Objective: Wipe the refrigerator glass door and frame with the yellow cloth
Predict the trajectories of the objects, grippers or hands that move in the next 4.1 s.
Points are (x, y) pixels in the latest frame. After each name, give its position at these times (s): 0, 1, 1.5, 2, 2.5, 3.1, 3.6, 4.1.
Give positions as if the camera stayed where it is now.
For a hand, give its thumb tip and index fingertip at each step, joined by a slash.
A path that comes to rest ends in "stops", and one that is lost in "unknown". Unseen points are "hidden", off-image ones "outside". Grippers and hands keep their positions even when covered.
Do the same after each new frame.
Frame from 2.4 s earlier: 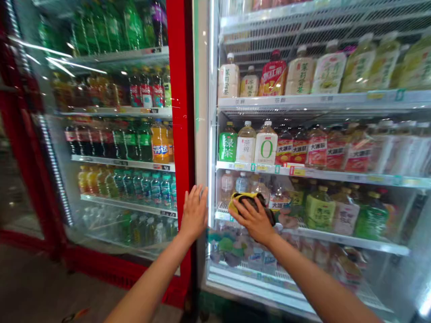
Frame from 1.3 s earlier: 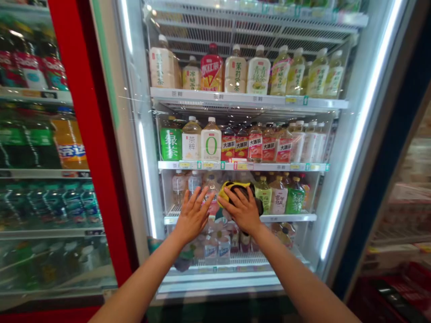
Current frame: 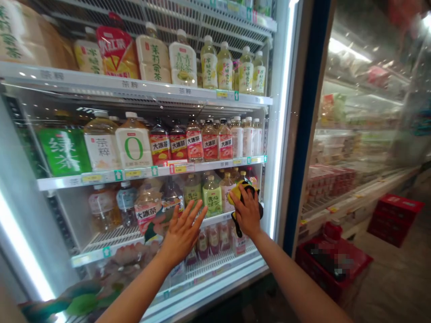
yellow and black cloth: (245, 199) (282, 179) (284, 175) (284, 193) (262, 207) (228, 228) (198, 240) (178, 260)
left hand: (200, 228)/(207, 209) (238, 217)/(245, 201) (239, 218)/(244, 202) (243, 220)/(248, 204) (230, 239)/(234, 225) (187, 267)/(184, 252) (155, 275)/(142, 261) (134, 291)/(117, 274)
right hand: (239, 206)/(230, 192) (277, 188)/(278, 173) (280, 177)/(287, 165) (281, 197)/(290, 189) (254, 214)/(264, 201) (220, 235)/(218, 227) (194, 255)/(179, 255) (174, 275)/(153, 283)

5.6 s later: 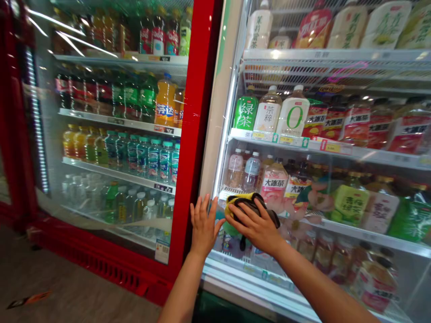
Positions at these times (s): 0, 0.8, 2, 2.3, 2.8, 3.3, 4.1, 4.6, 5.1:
yellow and black cloth: (249, 206) (237, 177) (215, 223) (238, 189) (285, 199) (329, 230) (350, 212) (339, 225) (380, 188)
left hand: (222, 217)/(216, 199) (214, 216)/(208, 198) (185, 220)/(186, 205) (192, 217)/(193, 201) (215, 214)/(215, 197) (246, 217)/(248, 199) (277, 227)/(285, 211) (285, 227)/(294, 211) (281, 230)/(292, 217)
right hand: (238, 222)/(226, 216) (221, 193)/(213, 185) (203, 241)/(197, 235) (221, 206)/(215, 190) (259, 210)/(264, 192) (291, 229)/(314, 217) (325, 224)/(327, 203) (319, 229)/(322, 210) (350, 188)/(364, 168)

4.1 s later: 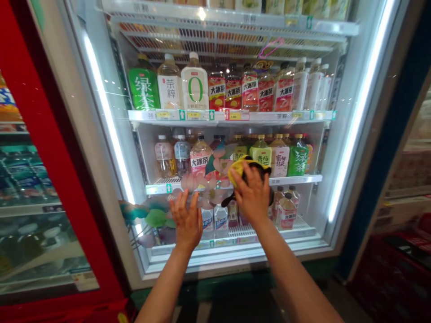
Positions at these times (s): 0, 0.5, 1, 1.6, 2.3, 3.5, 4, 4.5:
yellow and black cloth: (249, 175) (245, 188) (258, 150) (267, 181) (316, 196) (342, 149) (359, 160) (347, 191)
left hand: (197, 209)/(197, 192) (205, 206)/(203, 190) (201, 210)/(204, 195) (204, 209)/(208, 194) (262, 209)/(271, 192) (312, 187)/(329, 174) (320, 194)/(337, 180) (308, 206)/(325, 194)
right hand: (236, 191)/(231, 173) (233, 196)/(230, 180) (241, 155)/(247, 135) (256, 191)/(251, 176) (296, 195)/(314, 184) (324, 154)/(325, 140) (345, 163)/(354, 151) (338, 194)/(344, 182)

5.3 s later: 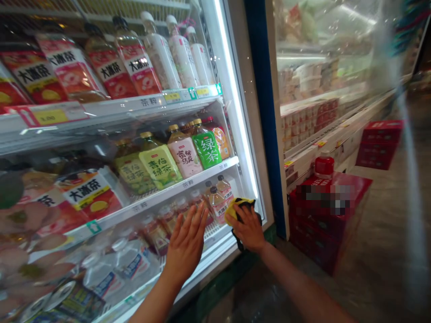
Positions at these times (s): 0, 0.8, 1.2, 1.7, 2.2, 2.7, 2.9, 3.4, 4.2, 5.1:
yellow and black cloth: (242, 214) (210, 195) (207, 225) (184, 249) (151, 285) (104, 317) (55, 312) outside outside outside
left hand: (199, 231)/(208, 212) (131, 290)/(125, 272) outside/(87, 306) outside outside outside outside outside outside outside
right hand: (234, 224)/(223, 214) (196, 203)/(194, 185) (200, 238)/(190, 222) (179, 266)/(155, 264) (150, 302)/outside outside outside outside outside outside

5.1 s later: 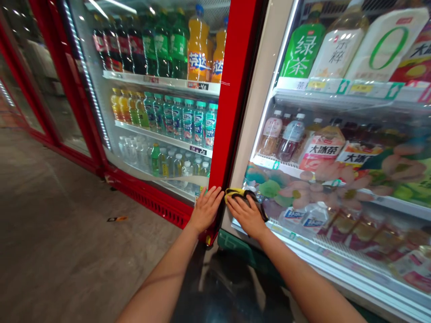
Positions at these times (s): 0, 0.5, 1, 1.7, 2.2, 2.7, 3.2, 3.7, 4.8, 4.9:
yellow and black cloth: (243, 200) (242, 202) (266, 223) (318, 205) (341, 213) (375, 226) outside outside outside outside
left hand: (215, 205)/(224, 192) (214, 217)/(222, 201) (220, 208)/(228, 193) (259, 206)/(274, 197) (281, 210)/(302, 203) (304, 220)/(329, 215) (320, 229)/(351, 228) (345, 243)/(383, 247) (411, 278)/outside (417, 280)/outside
right hand: (235, 211)/(226, 204) (234, 214)/(223, 204) (257, 229)/(246, 220) (303, 216)/(291, 205) (324, 222)/(312, 211) (354, 236)/(341, 222) (403, 245)/(405, 224) (426, 261)/outside outside outside

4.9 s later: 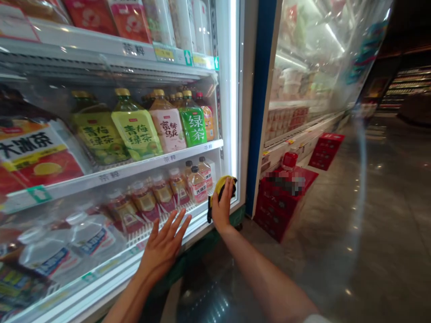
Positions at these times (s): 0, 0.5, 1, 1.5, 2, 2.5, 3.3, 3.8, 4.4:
yellow and black cloth: (222, 190) (227, 177) (240, 189) (240, 194) (229, 211) (217, 216) (179, 243) (159, 252) (149, 273)
left hand: (180, 236)/(191, 218) (186, 229)/(194, 212) (187, 240)/(198, 221) (184, 248)/(195, 229) (171, 267)/(185, 247) (136, 299)/(152, 272) outside/(121, 298) outside/(104, 312) outside
right hand: (219, 191)/(230, 176) (223, 182)/(232, 166) (237, 193)/(247, 181) (237, 195)/(246, 184) (225, 214)/(233, 200) (210, 229)/(210, 212) (178, 258)/(157, 260) (154, 272)/(126, 281) (152, 290)/(113, 318)

